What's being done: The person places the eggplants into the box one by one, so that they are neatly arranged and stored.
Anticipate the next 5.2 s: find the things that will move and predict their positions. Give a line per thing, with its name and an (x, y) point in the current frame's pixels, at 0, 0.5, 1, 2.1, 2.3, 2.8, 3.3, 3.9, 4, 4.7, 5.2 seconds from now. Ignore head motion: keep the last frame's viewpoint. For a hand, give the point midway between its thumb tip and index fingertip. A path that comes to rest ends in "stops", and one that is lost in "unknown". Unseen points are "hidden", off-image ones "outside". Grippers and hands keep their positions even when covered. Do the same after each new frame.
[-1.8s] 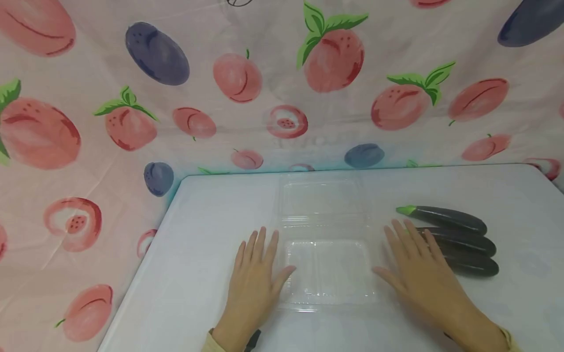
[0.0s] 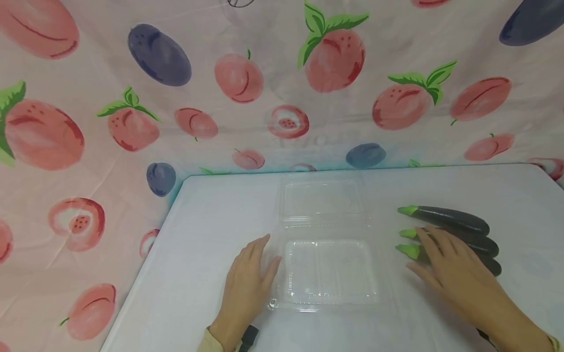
dark eggplant with green stem: (452, 259) (452, 259) (452, 259) (452, 260) (452, 260) (452, 259) (452, 257) (452, 255) (452, 254) (447, 246) (439, 240)
right hand: (412, 247) (419, 250) (423, 253) (428, 256) (429, 256) (429, 255) (429, 254) (429, 251) (429, 250) (426, 245) (418, 240)

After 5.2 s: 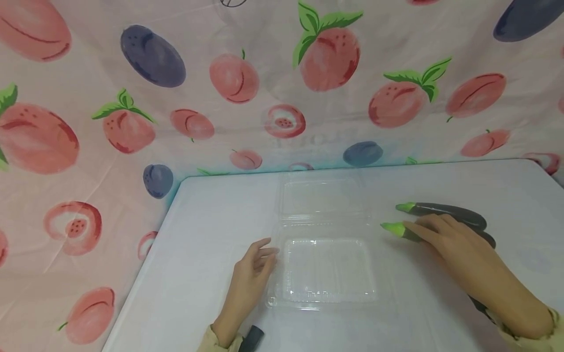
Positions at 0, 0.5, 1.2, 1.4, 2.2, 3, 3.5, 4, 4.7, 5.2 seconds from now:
dark eggplant with green stem: (436, 237) (421, 232) (402, 231) (396, 231) (375, 230) (359, 229) (350, 230) (342, 233) (334, 235) (333, 236)
right hand: (416, 238) (400, 232) (381, 231) (376, 231) (357, 231) (344, 230) (336, 233) (328, 236) (320, 238) (319, 238)

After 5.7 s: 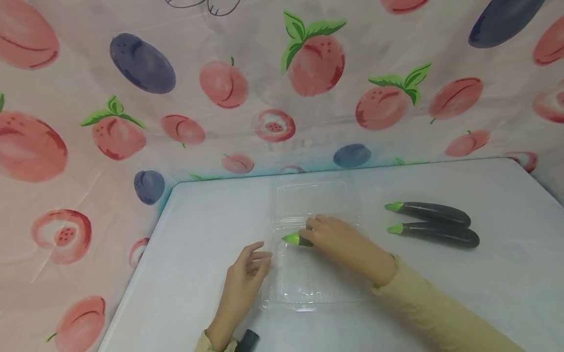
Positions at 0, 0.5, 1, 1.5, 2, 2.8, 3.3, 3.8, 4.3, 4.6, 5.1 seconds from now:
right hand: (309, 239) (311, 246) (310, 246) (312, 241) (322, 239) (343, 236) (357, 231) (369, 228) (385, 228) (392, 229) (401, 231)

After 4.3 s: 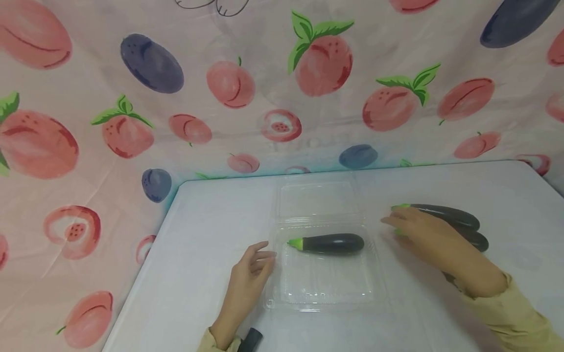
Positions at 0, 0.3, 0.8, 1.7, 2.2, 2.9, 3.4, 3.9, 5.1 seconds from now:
dark eggplant with green stem: (443, 235) (443, 235) (443, 235) (443, 235) (442, 235) (443, 237) (441, 236) (438, 234) (418, 228)
right hand: (391, 230) (398, 231) (407, 233) (411, 232) (409, 232) (409, 233) (407, 233) (403, 230) (383, 225)

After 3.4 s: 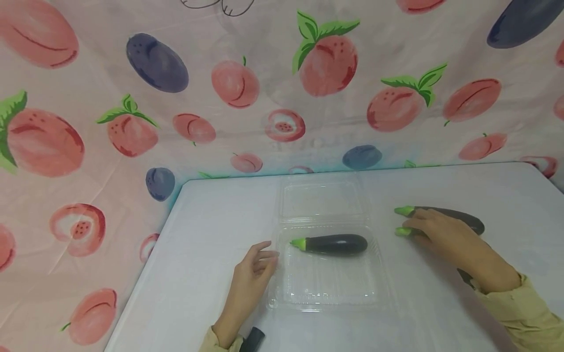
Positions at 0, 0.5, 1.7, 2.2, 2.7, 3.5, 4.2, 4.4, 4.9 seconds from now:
dark eggplant with green stem: (446, 238) (443, 236) (422, 230) (408, 229) (397, 230) (379, 234) (363, 238) (358, 239) (350, 242)
right hand: (411, 235) (407, 232) (387, 226) (372, 226) (361, 228) (346, 231) (332, 237) (329, 238) (320, 241)

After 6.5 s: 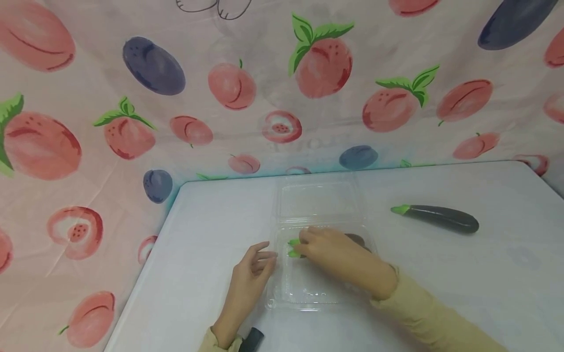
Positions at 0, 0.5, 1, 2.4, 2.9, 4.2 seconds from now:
right hand: (305, 253) (305, 258) (304, 262) (308, 258) (320, 255) (350, 236)

